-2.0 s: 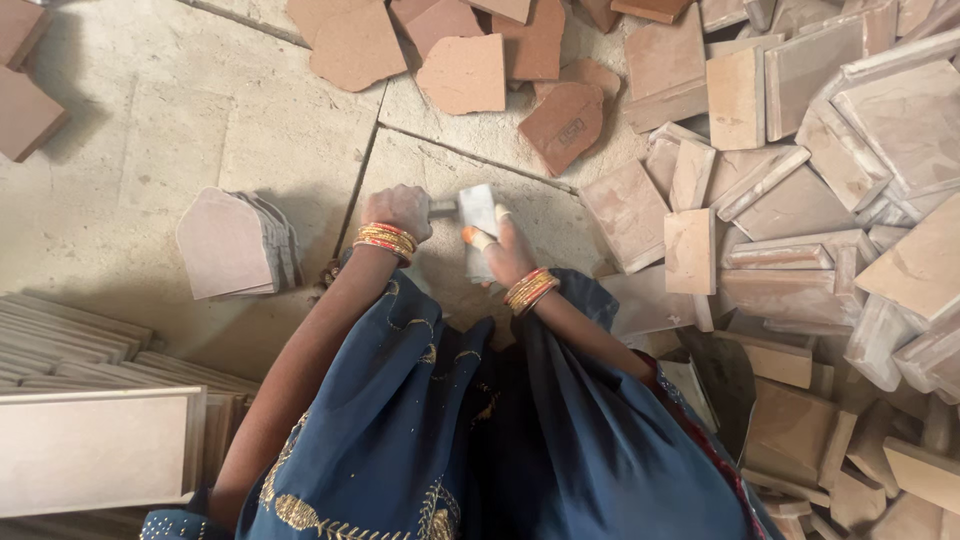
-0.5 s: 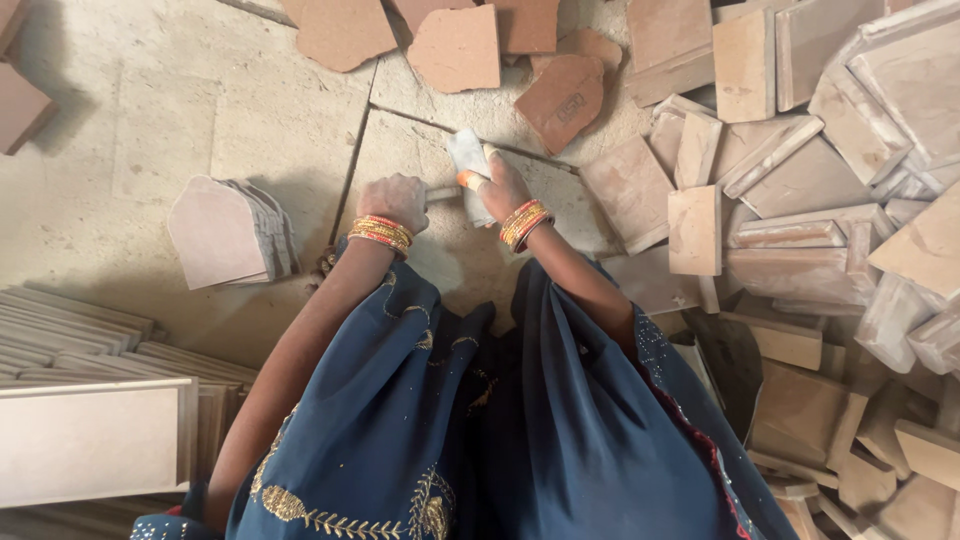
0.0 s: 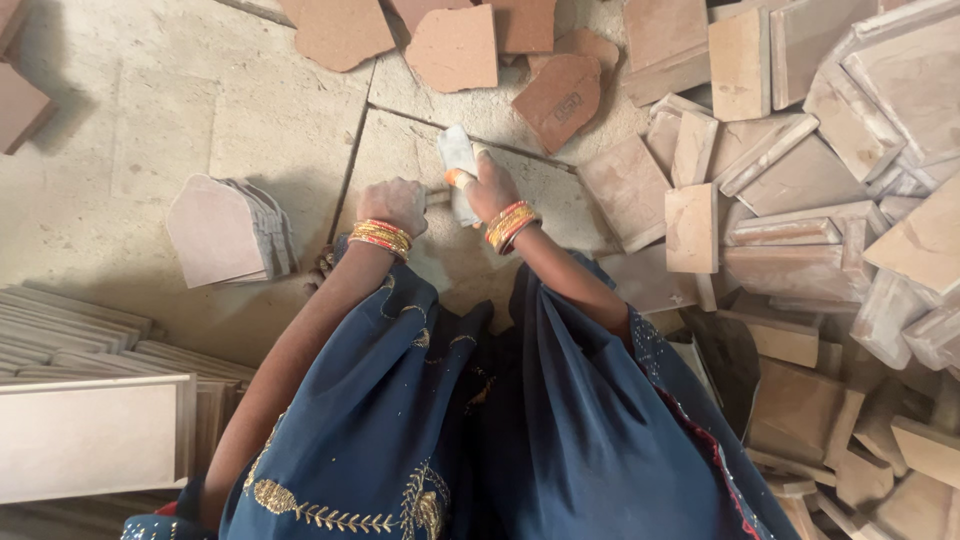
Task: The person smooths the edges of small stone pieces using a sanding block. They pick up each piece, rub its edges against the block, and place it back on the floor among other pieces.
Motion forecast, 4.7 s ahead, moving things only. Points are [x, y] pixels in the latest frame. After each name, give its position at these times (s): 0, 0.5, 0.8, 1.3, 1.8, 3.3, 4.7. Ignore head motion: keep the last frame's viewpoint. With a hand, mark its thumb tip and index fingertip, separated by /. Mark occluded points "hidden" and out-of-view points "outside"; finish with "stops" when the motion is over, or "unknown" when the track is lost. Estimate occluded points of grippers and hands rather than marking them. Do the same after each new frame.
grey sandpaper pad: [459, 168] [494, 204] [511, 173] [464, 173] [457, 180] [461, 193] [445, 160]
pinkish-grey arched stone tile: [435, 197] [436, 192] [439, 174] [441, 189] stops
left hand: [414, 212]/[408, 214] [415, 202]/[414, 201] [452, 184]/[443, 166] [459, 191]/[442, 193] [452, 201]/[442, 188] [447, 201]/[447, 191] [449, 199]/[449, 194]
right hand: [454, 171]/[469, 168] [485, 212]/[492, 208] [497, 179]/[516, 154] [477, 213]/[475, 191] [472, 231]/[472, 205] [461, 197]/[478, 174] [460, 181]/[474, 170]

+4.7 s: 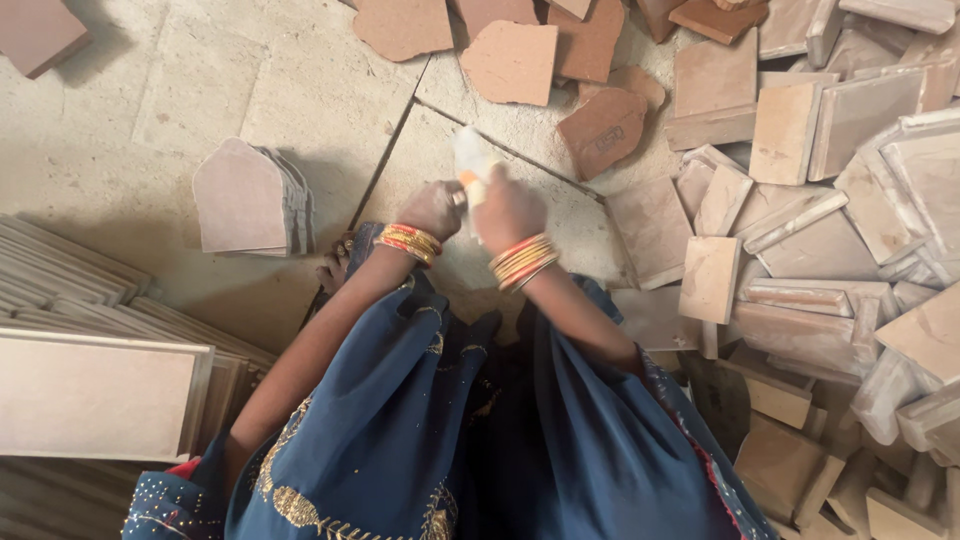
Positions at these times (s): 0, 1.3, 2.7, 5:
grey sandpaper pad: [471, 165] [506, 205] [462, 175] hidden
pinkish-grey arched stone tile: [458, 197] [462, 190] [457, 208] [432, 191]
left hand: [466, 204]/[465, 198] [462, 207]/[465, 186] [459, 215]/[457, 211] [428, 199]/[440, 176]
right hand: [482, 189]/[497, 180] [509, 214]/[523, 211] [477, 195]/[492, 187] outside

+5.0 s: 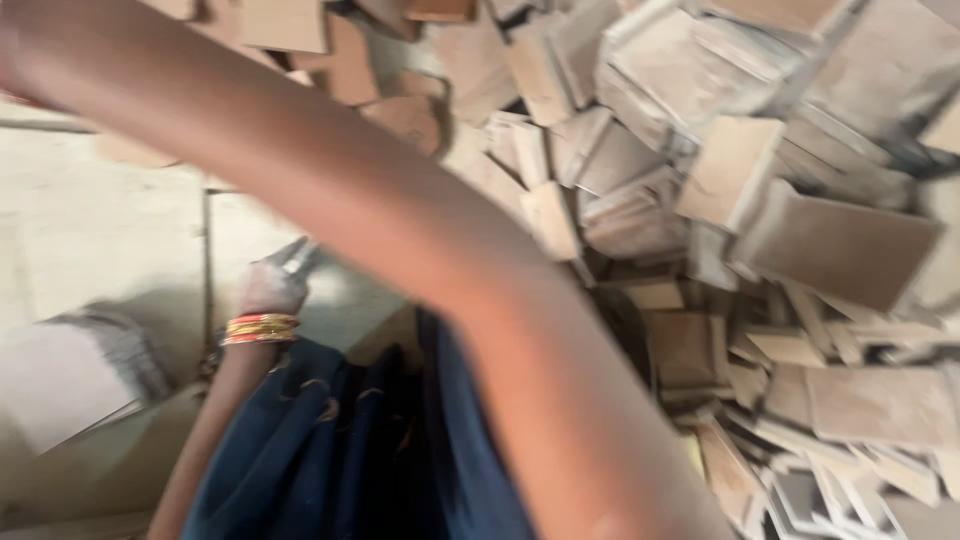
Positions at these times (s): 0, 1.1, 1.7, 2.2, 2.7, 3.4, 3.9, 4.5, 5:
grey sandpaper pad: hidden [321, 219] [309, 222] [295, 237] [343, 212] [378, 210] [387, 196] [369, 241] [359, 199]
pinkish-grey arched stone tile: [297, 258] [298, 255] [279, 254] [295, 251] [309, 246] [292, 255] [306, 225] [360, 234] [360, 242]
left hand: [297, 268]/[299, 241] [302, 260]/[291, 243] [284, 274]/[272, 264] [316, 256]/[307, 258] [319, 252]/[308, 229] [239, 233]/[268, 227] [264, 251]/[274, 242] [340, 271]/[337, 256] [328, 263]/[335, 261]
right hand: [43, 78]/[3, 24] [339, 242]/[330, 231] [325, 251]/[322, 241] [335, 267]/[303, 238] [364, 236]/[354, 227] [387, 227]/[378, 202] [397, 214]/[385, 182] [393, 266]/[374, 241] [369, 223]/[345, 198]

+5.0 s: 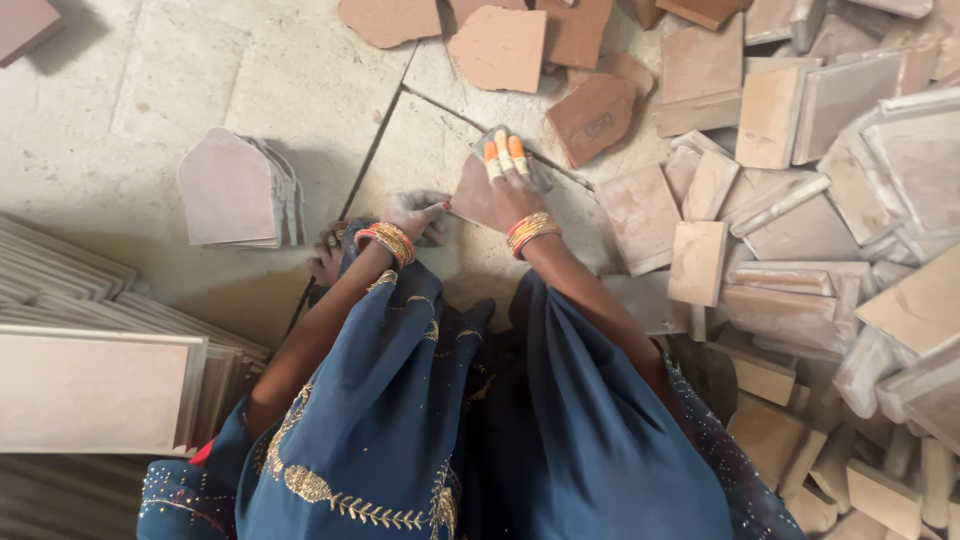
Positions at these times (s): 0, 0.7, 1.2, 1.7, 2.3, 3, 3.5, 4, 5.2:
grey sandpaper pad: [502, 153] [513, 157] [509, 226] [468, 187] [522, 164] [563, 215] [574, 208] [573, 210] [567, 187]
pinkish-grey arched stone tile: [483, 192] [485, 190] [485, 179] [485, 179] [481, 187] [472, 172] [220, 156] [227, 170] [219, 190]
reddish-brown stamped stone tile: [591, 118] [591, 118] [591, 118] [591, 118] [591, 118] [591, 118] [591, 118] [591, 118] [529, 158]
left hand: [447, 198]/[452, 199] [448, 206]/[442, 201] [426, 186]/[435, 192] [420, 186]/[432, 195] [448, 166]/[431, 164] [495, 207]/[450, 130] [264, 149]/[137, 104] [261, 157]/[147, 141] [495, 173]/[468, 137]
right hand: [500, 179]/[491, 147] [507, 190]/[493, 159] [508, 255]/[485, 233] [468, 212]/[443, 185] [525, 188]/[510, 152] [588, 228]/[589, 222] [589, 228]/[582, 193] [578, 229]/[585, 196] [562, 197]/[566, 181]

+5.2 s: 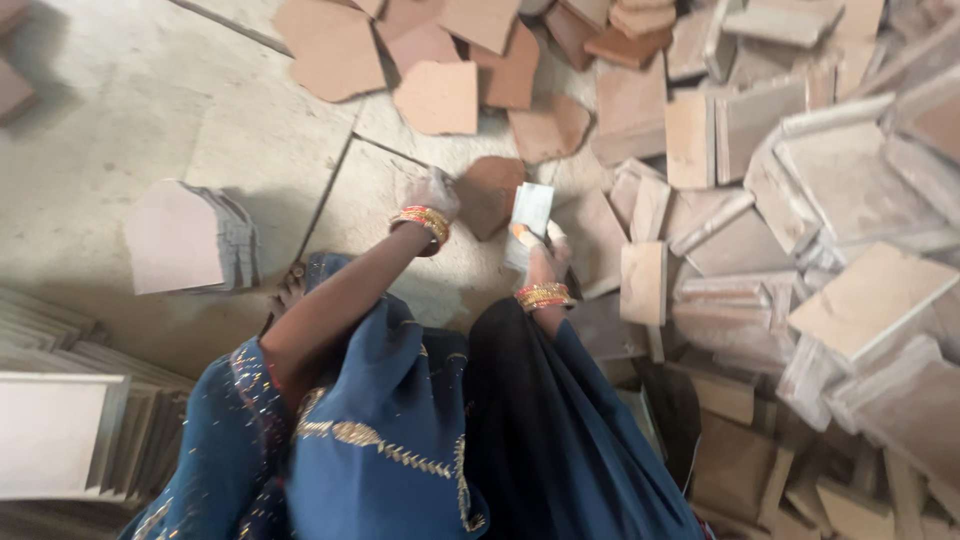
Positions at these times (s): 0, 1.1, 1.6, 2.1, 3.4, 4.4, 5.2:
grey sandpaper pad: [530, 220] [477, 205] [491, 207] [492, 206] [563, 149] [535, 185] [459, 195]
reddish-brown stamped stone tile: [487, 195] [465, 228] [463, 237] [474, 235] [571, 44] stops
peach arched stone tile: [438, 98] [438, 98] [438, 98] [438, 98] [443, 100] [410, 146] [439, 215]
left hand: [463, 212]/[436, 180] [470, 265]/[476, 209] [477, 276]/[477, 209] [498, 249]/[479, 200] [435, 128]/[409, 122] [394, 181]/[380, 177] [422, 253]/[413, 206]
right hand: [525, 230]/[529, 215] [459, 242]/[474, 214] [486, 245]/[492, 227] [490, 226]/[492, 215] [562, 130]/[560, 117] [523, 190]/[537, 165] [466, 229]/[467, 223]

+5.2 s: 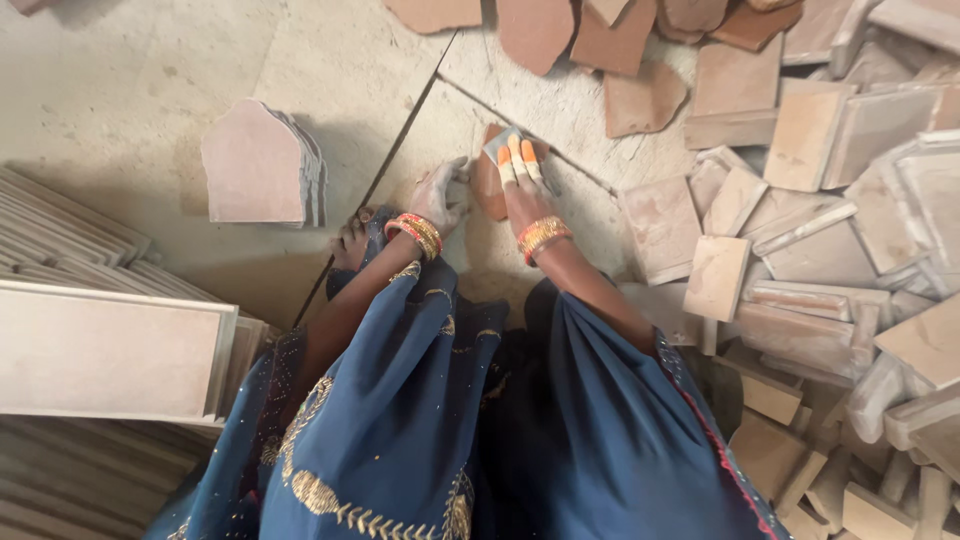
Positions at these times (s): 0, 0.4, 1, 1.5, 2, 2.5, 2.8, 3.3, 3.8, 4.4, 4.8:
grey sandpaper pad: [510, 152] [513, 178] [542, 149] [515, 160] [507, 221] [561, 201] [509, 169] [501, 152] [516, 169] [522, 201] [513, 136]
peach arched stone tile: [499, 172] [506, 172] [509, 174] [504, 174] [505, 173] [478, 146] [478, 186] [486, 184] stops
left hand: [466, 208]/[465, 158] [464, 202]/[470, 156] [461, 199]/[474, 166] [459, 199]/[473, 170] [468, 190]/[520, 136] [493, 184]/[466, 104] [457, 215]/[445, 152] [460, 221]/[456, 166] [460, 215]/[460, 144] [458, 212]/[461, 153] [458, 206]/[456, 141]
right hand: [512, 189]/[512, 182] [525, 226]/[525, 218] [550, 193]/[546, 147] [522, 198]/[517, 184] [529, 261]/[521, 230] [563, 206]/[567, 178] [515, 195]/[517, 170] [509, 189]/[507, 177] [518, 205]/[516, 189] [512, 231]/[507, 200] [514, 188]/[519, 178]

